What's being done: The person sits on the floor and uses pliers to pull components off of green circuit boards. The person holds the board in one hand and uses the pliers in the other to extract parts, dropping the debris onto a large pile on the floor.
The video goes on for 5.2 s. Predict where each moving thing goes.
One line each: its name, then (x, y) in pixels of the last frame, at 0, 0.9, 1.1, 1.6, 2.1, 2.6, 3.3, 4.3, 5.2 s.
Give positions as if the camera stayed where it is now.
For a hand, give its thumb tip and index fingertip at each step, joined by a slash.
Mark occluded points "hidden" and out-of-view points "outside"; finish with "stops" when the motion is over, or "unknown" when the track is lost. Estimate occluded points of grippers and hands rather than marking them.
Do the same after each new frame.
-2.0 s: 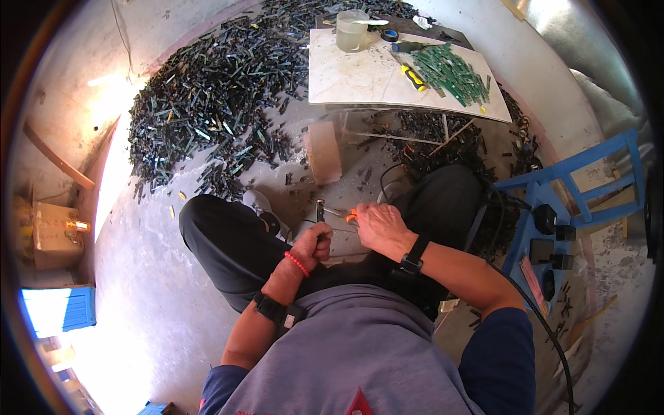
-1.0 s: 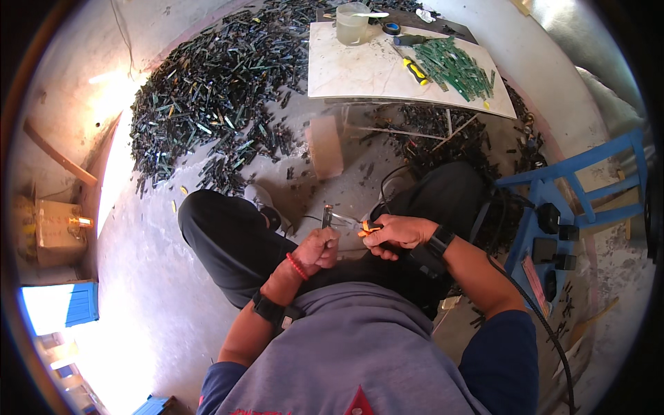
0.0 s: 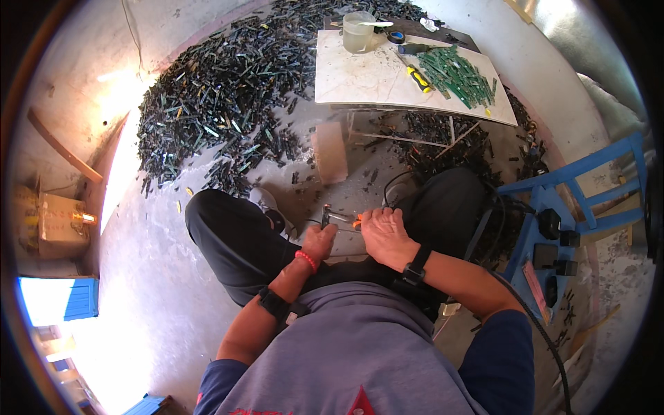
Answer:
orange-handled needle-nose pliers: (355, 221) (351, 229) (355, 225) (360, 218) (354, 218) (356, 212) (341, 240) (324, 228) (327, 229)
left hand: (334, 228)/(331, 239) (334, 229)/(330, 238) (334, 225)/(323, 237) (333, 223)/(323, 236) (329, 221)/(325, 235) (335, 225)/(331, 239) (340, 221)/(340, 234) (333, 224)/(339, 236) (338, 247)/(343, 235)
right hand: (372, 228)/(374, 221) (361, 240)/(365, 233) (363, 236)/(370, 230) (374, 231)/(380, 223) (361, 236)/(358, 241) (359, 229)/(354, 234) (347, 253)/(333, 264) (330, 235)/(311, 241) (334, 234)/(316, 246)

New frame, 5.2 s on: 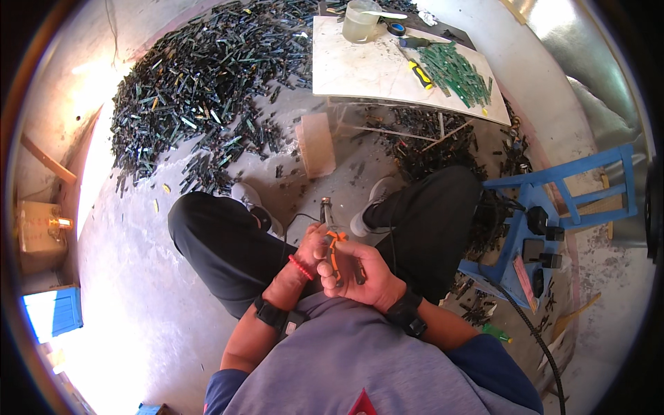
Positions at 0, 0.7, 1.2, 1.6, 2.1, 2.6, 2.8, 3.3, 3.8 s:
orange-handled needle-nose pliers: (333, 234) (348, 235) (348, 237) (350, 234) stops
left hand: (336, 248)/(340, 236) (335, 229)/(331, 238) (336, 232)/(328, 242) (335, 233)/(330, 243) (335, 231)/(332, 241) (335, 233)/(332, 244) (334, 233)/(332, 243) (329, 226)/(328, 239) (318, 215)/(326, 235)
right hand: (340, 239)/(322, 254) (354, 247)/(350, 261) (350, 251)/(352, 262) (354, 246)/(348, 262) (354, 245)/(349, 258) (358, 247)/(354, 261) (356, 247)/(352, 260) (352, 247)/(357, 257) (357, 246)/(367, 252)

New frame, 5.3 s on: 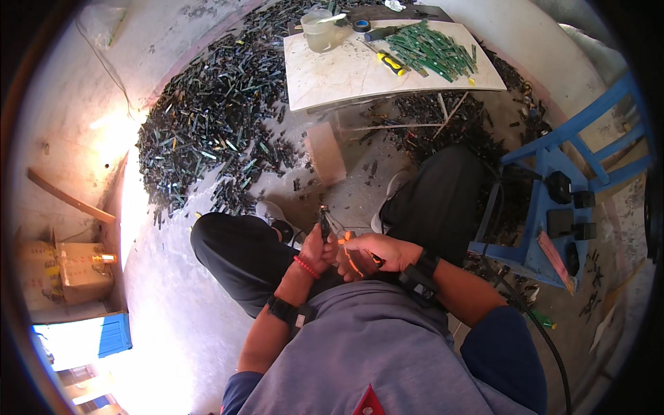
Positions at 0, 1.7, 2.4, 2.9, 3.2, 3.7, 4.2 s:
orange-handled needle-nose pliers: (343, 236) (356, 247) (356, 228) (356, 220) (360, 223) (356, 220) (356, 219)
narrow dark circuit board strip: (324, 223) (340, 226) (328, 220) (327, 224) (331, 225) (323, 211) (323, 216)
left hand: (318, 221)/(330, 238) (324, 221)/(334, 238) (315, 216)/(330, 230) (320, 215)/(332, 235) (333, 226)/(332, 240) (325, 223)/(328, 240) (318, 215)/(321, 238)
right hand: (346, 243)/(341, 262) (360, 263)/(371, 261) (365, 236)/(372, 230) (372, 220)/(373, 218) (375, 227)/(378, 222) (357, 232)/(363, 241) (364, 228)/(374, 225)

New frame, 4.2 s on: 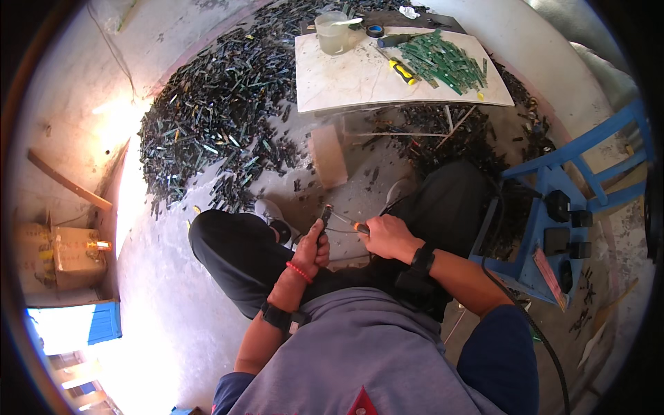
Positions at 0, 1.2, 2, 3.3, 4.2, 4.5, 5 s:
right hand: (364, 235)/(374, 232) (358, 227)/(365, 233) (363, 228)/(371, 219) (361, 233)/(365, 232) (356, 239)/(361, 248) (355, 239)/(358, 250) (342, 238)/(345, 255)

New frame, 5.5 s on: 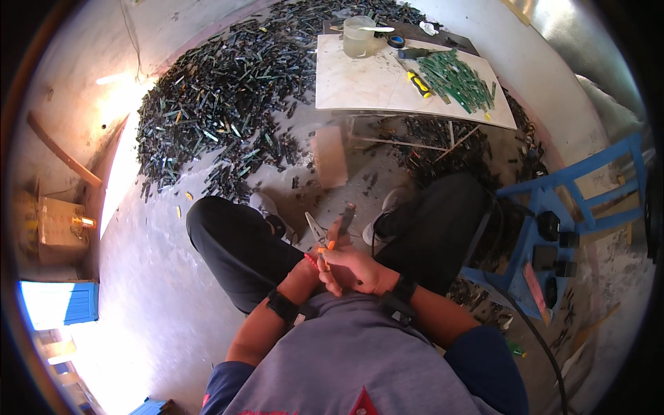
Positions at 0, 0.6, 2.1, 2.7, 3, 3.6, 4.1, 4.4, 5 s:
orange-handled needle-nose pliers: (325, 244) (368, 223) (353, 217) (350, 219) (351, 218) (376, 219) (372, 225) (383, 230) (376, 231)
narrow dark circuit board strip: (345, 220) (331, 212) (329, 210) (329, 209) (326, 209) (338, 222) (341, 220) (347, 224) (343, 231)
left hand: (337, 217)/(337, 239) (323, 212)/(328, 235) (321, 209)/(331, 234) (320, 211)/(333, 231) (319, 211)/(330, 230) (330, 217)/(331, 243) (340, 223)/(331, 243) (346, 229)/(336, 249) (351, 239)/(340, 250)
right hand: (328, 251)/(324, 269) (368, 236)/(378, 237) (364, 228)/(366, 225) (360, 230)/(365, 225) (362, 230)/(368, 222) (390, 228)/(393, 220) (388, 235)/(388, 230) (402, 236)/(402, 233) (393, 237)/(399, 233)

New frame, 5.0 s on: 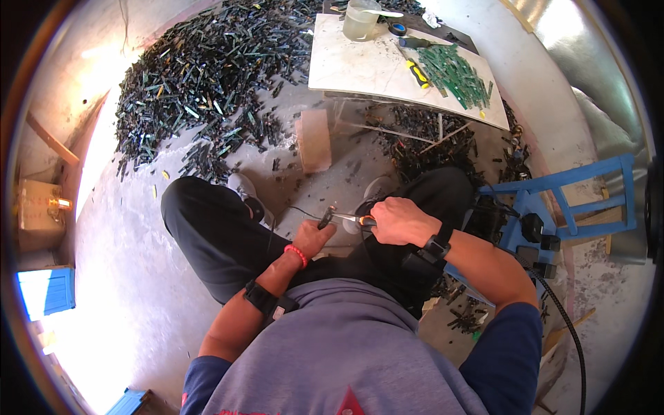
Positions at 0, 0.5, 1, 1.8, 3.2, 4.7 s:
orange-handled needle-nose pliers: (362, 220) (368, 227) (353, 232) (362, 218) (344, 215) (358, 219)
narrow dark circuit board strip: (326, 218) (329, 221) (322, 215) (316, 211) stops
left hand: (334, 227)/(322, 238) (341, 233)/(325, 244) (336, 228)/(321, 240) (333, 221)/(321, 230) (324, 218)/(319, 228) (326, 220)/(315, 230)
right hand: (380, 228)/(385, 224) (378, 244)/(386, 246) (357, 249)/(360, 253) (376, 231)/(384, 228) (360, 227)/(361, 222) (360, 237)/(358, 238)

